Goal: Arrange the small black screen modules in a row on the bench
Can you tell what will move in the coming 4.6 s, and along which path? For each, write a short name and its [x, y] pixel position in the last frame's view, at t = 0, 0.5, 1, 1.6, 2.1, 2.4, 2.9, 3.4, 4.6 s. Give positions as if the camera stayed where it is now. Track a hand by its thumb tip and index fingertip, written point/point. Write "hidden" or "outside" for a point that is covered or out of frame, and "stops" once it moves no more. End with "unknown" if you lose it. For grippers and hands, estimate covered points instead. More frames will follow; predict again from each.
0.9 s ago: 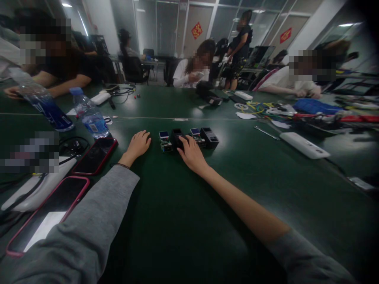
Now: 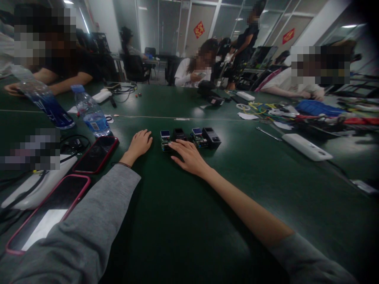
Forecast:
right hand: [172, 157]/[168, 145] [180, 149]/[178, 139] [179, 149]/[177, 141] [179, 149]/[177, 140] [195, 143]/[196, 132] [195, 145]/[193, 133] [193, 145]/[191, 133] [211, 137]/[211, 129] [216, 138]/[214, 130]

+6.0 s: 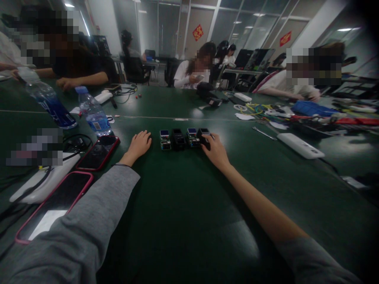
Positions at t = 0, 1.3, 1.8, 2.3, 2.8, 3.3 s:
black plastic module casing: [204, 138] [213, 139] [254, 161] [342, 207] stops
right hand: [203, 144]/[203, 135] [214, 141]/[220, 136] unknown

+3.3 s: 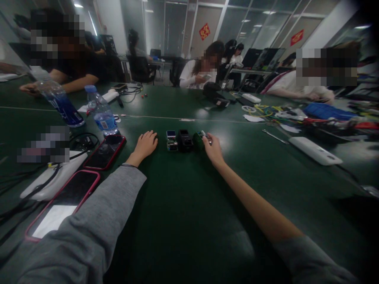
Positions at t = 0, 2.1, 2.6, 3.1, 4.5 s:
green circuit board with small screen: [203, 140] hidden hidden [287, 176] [174, 181]
black plastic module casing: [362, 218] hidden hidden [286, 180] [174, 184]

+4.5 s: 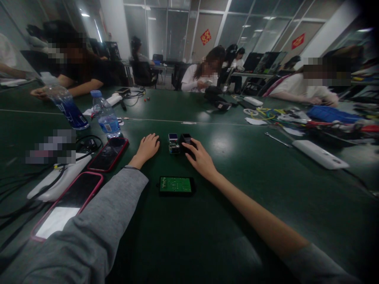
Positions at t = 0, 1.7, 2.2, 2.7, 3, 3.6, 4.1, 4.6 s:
green circuit board with small screen: [174, 144] [174, 144] [174, 144] [174, 144] [174, 144] [179, 145] [181, 145] [185, 143]
black plastic module casing: [187, 143] [212, 142] [364, 221] stops
right hand: [188, 155]/[183, 144] [212, 147]/[217, 140] unknown

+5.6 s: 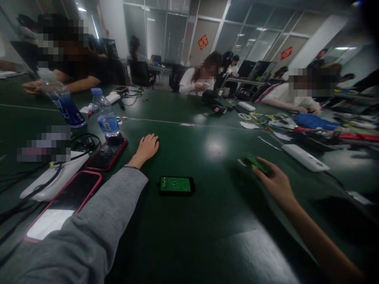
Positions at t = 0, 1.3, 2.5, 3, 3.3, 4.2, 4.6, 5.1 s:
green circuit board with small screen: [255, 165] [308, 186] [174, 169] [174, 168] [177, 165] [183, 158] [187, 155] [189, 155]
black plastic module casing: [343, 217] [306, 190] [175, 170] [176, 169] [179, 165] [186, 159] [189, 156] [192, 156]
green circuit board with small screen: [175, 184] [175, 184] [175, 184] [175, 181] [176, 176] [181, 168] [183, 164] [184, 163]
black plastic module casing: [176, 186] [176, 186] [176, 186] [175, 184] [176, 178] [181, 170] [183, 166] [183, 165]
right hand: [255, 167]/[258, 159] [289, 183]/[297, 181] [176, 195]/[172, 165] [175, 193]/[173, 166] [177, 187]/[177, 162] [182, 177]/[183, 157] [183, 172]/[187, 154] [182, 170]/[189, 153]

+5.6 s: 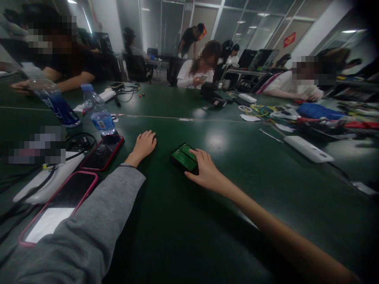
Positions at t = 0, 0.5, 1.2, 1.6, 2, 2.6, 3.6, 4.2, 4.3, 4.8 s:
green circuit board with small screen: [188, 151] [186, 138] [187, 139] [187, 140] [187, 140] [187, 139] [187, 139] [188, 140] [189, 139] hidden
black plastic module casing: [188, 153] [186, 140] [187, 142] [188, 143] [188, 142] [187, 141] [187, 142] [188, 142] [189, 142] [194, 141]
green circuit board with small screen: [184, 160] [178, 141] stops
black plastic module casing: [183, 163] [177, 143] stops
right hand: [185, 172]/[188, 150] [176, 151]/[187, 138] [179, 155]/[192, 137] [180, 155]/[191, 138] [178, 155]/[190, 137] [176, 159]/[172, 144] [189, 146]/[185, 138] [189, 146]/[186, 140] [188, 148]/[188, 139] [196, 144]/[197, 137]

